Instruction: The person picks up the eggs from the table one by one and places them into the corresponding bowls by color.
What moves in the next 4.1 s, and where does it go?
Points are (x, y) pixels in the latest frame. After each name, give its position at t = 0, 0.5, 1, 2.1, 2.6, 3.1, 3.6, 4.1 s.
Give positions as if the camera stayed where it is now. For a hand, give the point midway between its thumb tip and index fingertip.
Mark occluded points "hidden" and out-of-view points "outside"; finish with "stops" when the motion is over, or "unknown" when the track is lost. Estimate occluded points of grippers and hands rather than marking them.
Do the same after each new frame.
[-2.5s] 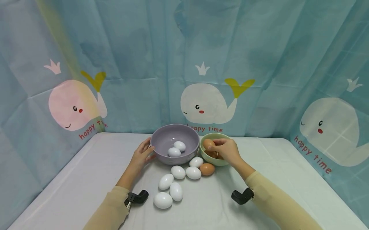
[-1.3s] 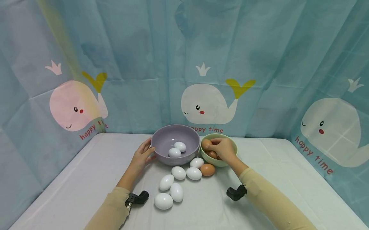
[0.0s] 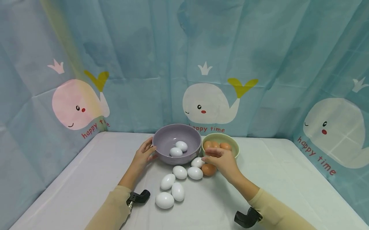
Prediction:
white egg: (195, 173) (195, 173) (195, 173) (193, 175) (192, 162) (183, 148) stops
right hand: (200, 155) (195, 164) (192, 171) (188, 176) (187, 161) (177, 148) stops

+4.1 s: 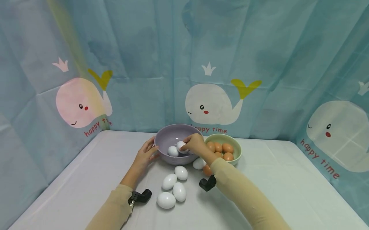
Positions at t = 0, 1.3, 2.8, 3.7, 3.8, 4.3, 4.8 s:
right hand: (177, 147) (174, 150) (183, 171) (178, 174) (178, 174) (178, 174) (180, 170)

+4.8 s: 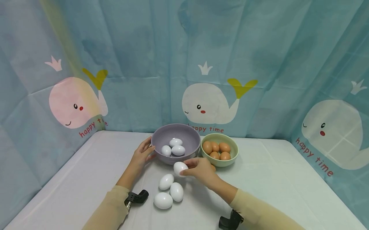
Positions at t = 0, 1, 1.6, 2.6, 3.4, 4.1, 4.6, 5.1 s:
white egg: (180, 169) (176, 148) (176, 150) (175, 153) stops
right hand: (177, 170) (173, 147) (172, 150) (172, 154) (171, 148) (178, 172) (177, 184) (175, 191)

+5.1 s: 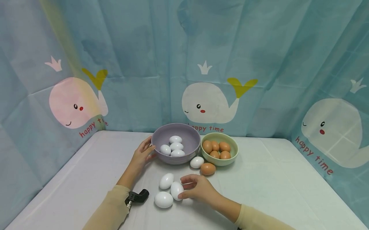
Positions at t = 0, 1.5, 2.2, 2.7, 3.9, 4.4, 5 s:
white egg: (177, 191) (177, 186) (176, 164) (180, 151) (175, 146) (174, 147) (174, 149)
right hand: (175, 191) (171, 187) (171, 164) (175, 149) (170, 145) (169, 147) (170, 149)

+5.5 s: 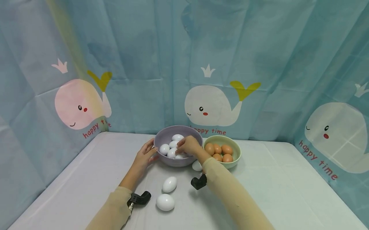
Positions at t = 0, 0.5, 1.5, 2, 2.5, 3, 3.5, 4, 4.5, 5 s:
white egg: (170, 185) (170, 185) (170, 185) (170, 185) (170, 185) (170, 185) (172, 169) (177, 149) (182, 145) (183, 144)
right hand: (172, 150) (171, 152) (168, 179) (166, 181) (164, 183) (164, 185) (166, 170) (173, 147) (176, 144) (178, 143)

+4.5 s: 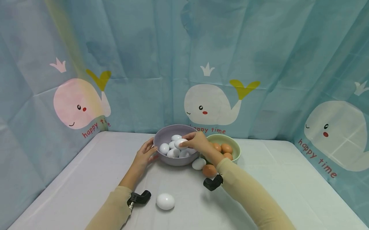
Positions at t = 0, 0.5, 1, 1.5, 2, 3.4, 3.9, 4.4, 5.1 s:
right hand: (176, 143) (177, 142) (177, 145) (176, 148) (176, 142) (167, 183) (162, 197) (162, 202) (160, 203)

